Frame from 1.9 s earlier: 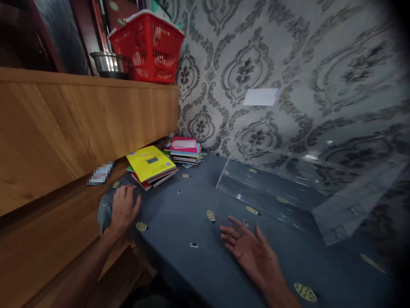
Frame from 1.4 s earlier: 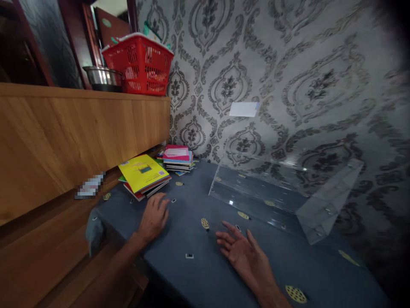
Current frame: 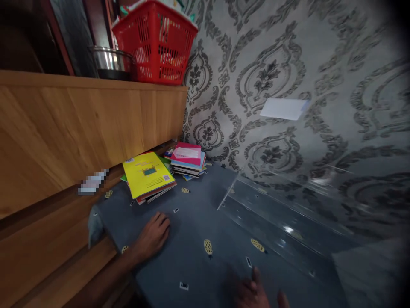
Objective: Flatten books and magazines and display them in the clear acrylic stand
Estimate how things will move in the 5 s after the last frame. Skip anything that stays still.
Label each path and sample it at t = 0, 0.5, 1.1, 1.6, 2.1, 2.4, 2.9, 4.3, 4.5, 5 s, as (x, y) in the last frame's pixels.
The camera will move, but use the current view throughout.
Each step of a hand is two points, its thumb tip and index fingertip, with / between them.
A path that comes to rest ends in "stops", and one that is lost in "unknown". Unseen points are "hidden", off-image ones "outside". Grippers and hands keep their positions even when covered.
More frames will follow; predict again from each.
yellow workbook with red trim: (148, 174) (148, 174) (148, 174) (150, 170) (159, 178) (154, 172) (153, 173) (192, 244) (200, 254) (208, 259)
left hand: (168, 227)/(171, 229) (166, 226)/(168, 227) (127, 202)/(142, 187) (141, 191)/(151, 186) (167, 201)/(170, 195) (161, 194)/(162, 186) (162, 196)/(160, 187) outside/(213, 292) outside/(222, 296) (203, 230)/(206, 219)

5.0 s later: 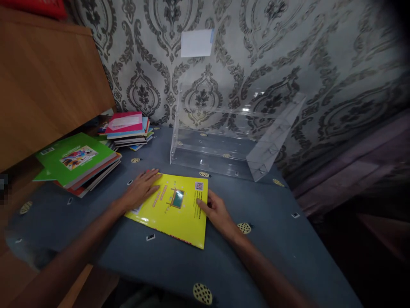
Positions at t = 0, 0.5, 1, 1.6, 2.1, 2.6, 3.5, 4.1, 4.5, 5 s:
left hand: (159, 185)/(162, 176) (158, 185)/(160, 176) (157, 184)/(160, 178) (157, 184)/(159, 177) (155, 188)/(162, 180) (163, 200)/(168, 189) (147, 195)/(151, 190) (166, 241)/(173, 215) (166, 231)/(167, 223) (167, 212)/(162, 221)
right hand: (195, 199)/(195, 197) (201, 197)/(200, 192) (173, 208)/(170, 194) (174, 204)/(184, 185) (178, 214)/(188, 189) (178, 214)/(188, 189) (165, 259)/(156, 228) (189, 268)/(175, 251) (190, 257)/(179, 231) (199, 224)/(189, 212)

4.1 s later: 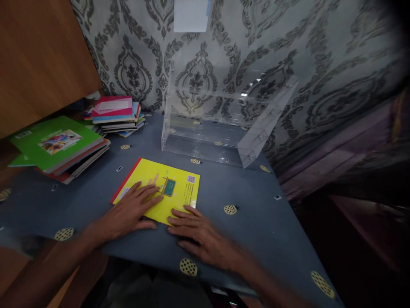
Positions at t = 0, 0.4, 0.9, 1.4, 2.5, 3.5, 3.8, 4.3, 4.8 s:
yellow workbook with red trim: (160, 190) (159, 188) (157, 188) (158, 193) (152, 197) (151, 199) (150, 198) (150, 193) (150, 193)
left hand: (156, 223)/(163, 199) (156, 213)/(157, 206) (156, 195)/(151, 204) (141, 179)/(142, 195) (122, 180)/(124, 175) (132, 183)/(134, 179) (162, 184)/(165, 175) (172, 234)/(187, 228) (171, 236)/(183, 229)
right hand: (177, 245)/(164, 231) (178, 236)/(168, 213) (189, 206)/(179, 196) (194, 195)/(190, 182) (170, 175)/(172, 178) (163, 168)/(159, 159) (165, 168)/(159, 159) (162, 168)/(158, 159) (162, 187)/(160, 174)

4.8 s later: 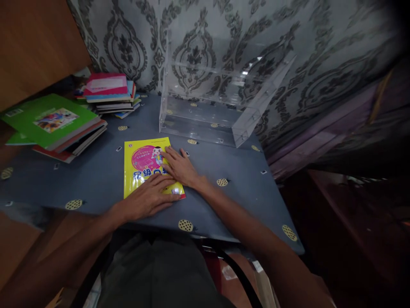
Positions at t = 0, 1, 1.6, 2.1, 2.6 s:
left hand: (172, 202)/(183, 197) (143, 179)/(147, 178) (139, 176)/(143, 170) stops
right hand: (162, 164)/(159, 153) (172, 198)/(163, 188) (160, 182)/(152, 175) (168, 161)/(165, 152) (172, 164)/(169, 154)

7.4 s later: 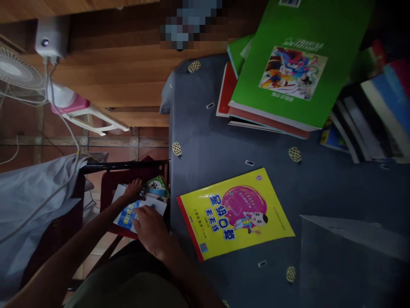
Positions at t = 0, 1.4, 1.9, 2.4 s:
bundle of books with a white and blue cover: (142, 208) (125, 239) (123, 234) (129, 222)
right hand: (131, 219)/(130, 214) (131, 226)/(132, 229) (128, 224)/(130, 226) (132, 205)/(130, 205)

